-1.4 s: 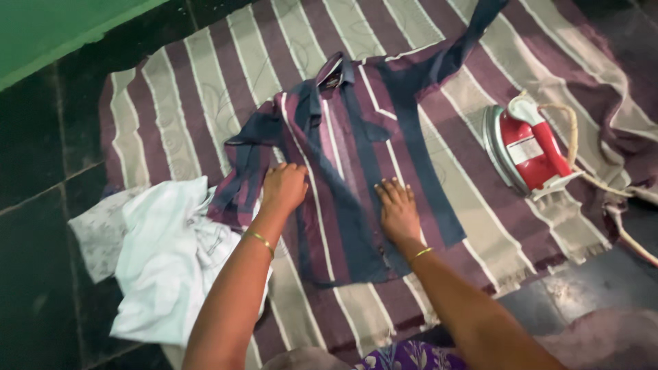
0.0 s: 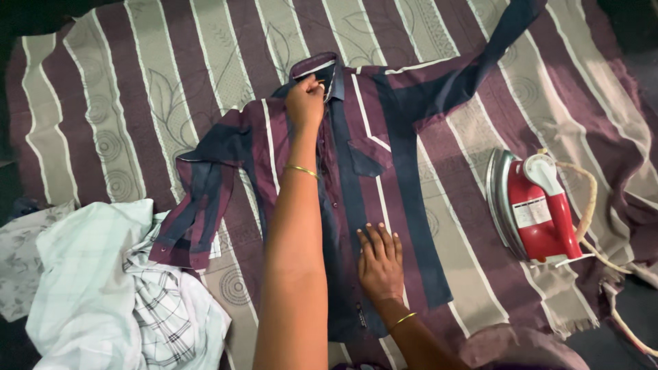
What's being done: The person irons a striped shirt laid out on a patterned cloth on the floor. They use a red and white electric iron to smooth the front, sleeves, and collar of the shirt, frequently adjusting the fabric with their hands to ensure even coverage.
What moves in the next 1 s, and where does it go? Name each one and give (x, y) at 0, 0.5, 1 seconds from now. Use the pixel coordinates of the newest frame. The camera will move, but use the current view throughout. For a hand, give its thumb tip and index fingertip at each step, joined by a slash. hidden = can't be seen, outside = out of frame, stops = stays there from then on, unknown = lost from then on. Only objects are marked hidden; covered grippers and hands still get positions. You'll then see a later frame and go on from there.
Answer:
left hand: (316, 82)/(312, 73) (208, 140)/(200, 142) (259, 118)/(248, 127)

